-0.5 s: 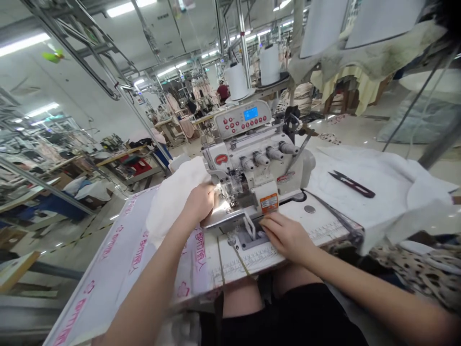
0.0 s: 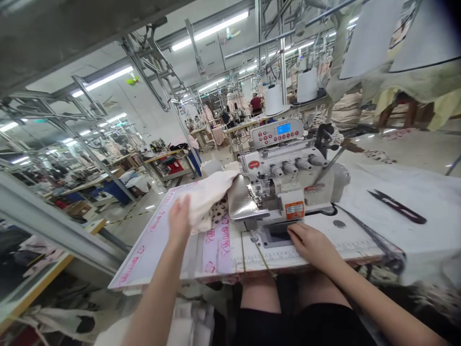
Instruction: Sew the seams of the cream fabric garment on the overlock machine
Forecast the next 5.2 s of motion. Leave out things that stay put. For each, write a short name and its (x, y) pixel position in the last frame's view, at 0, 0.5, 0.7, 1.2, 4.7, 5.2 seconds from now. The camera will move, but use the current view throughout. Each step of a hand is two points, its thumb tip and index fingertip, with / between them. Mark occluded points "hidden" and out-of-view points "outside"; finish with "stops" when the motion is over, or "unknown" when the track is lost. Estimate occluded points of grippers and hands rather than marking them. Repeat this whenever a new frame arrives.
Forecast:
cream garment with leopard-print panel: (209, 198) (182, 234) (184, 233) (157, 291) hidden hidden
left hand: (189, 200)/(191, 200) (142, 291)/(132, 280) (175, 254)/(176, 246) (122, 292)/(134, 288) unknown

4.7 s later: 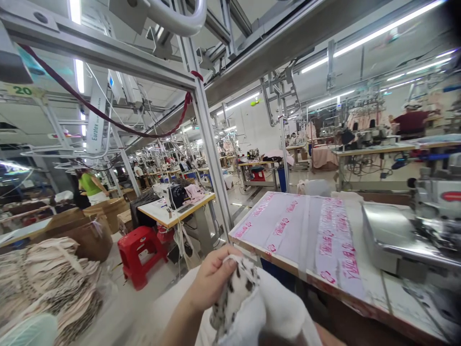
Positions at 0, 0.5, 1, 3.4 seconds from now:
cream garment with leopard-print panel: (256, 309) (263, 312) (262, 304) (201, 345)
left hand: (234, 260)/(239, 266) (238, 252)/(245, 257) (215, 230)/(219, 231) (122, 307)/(121, 308)

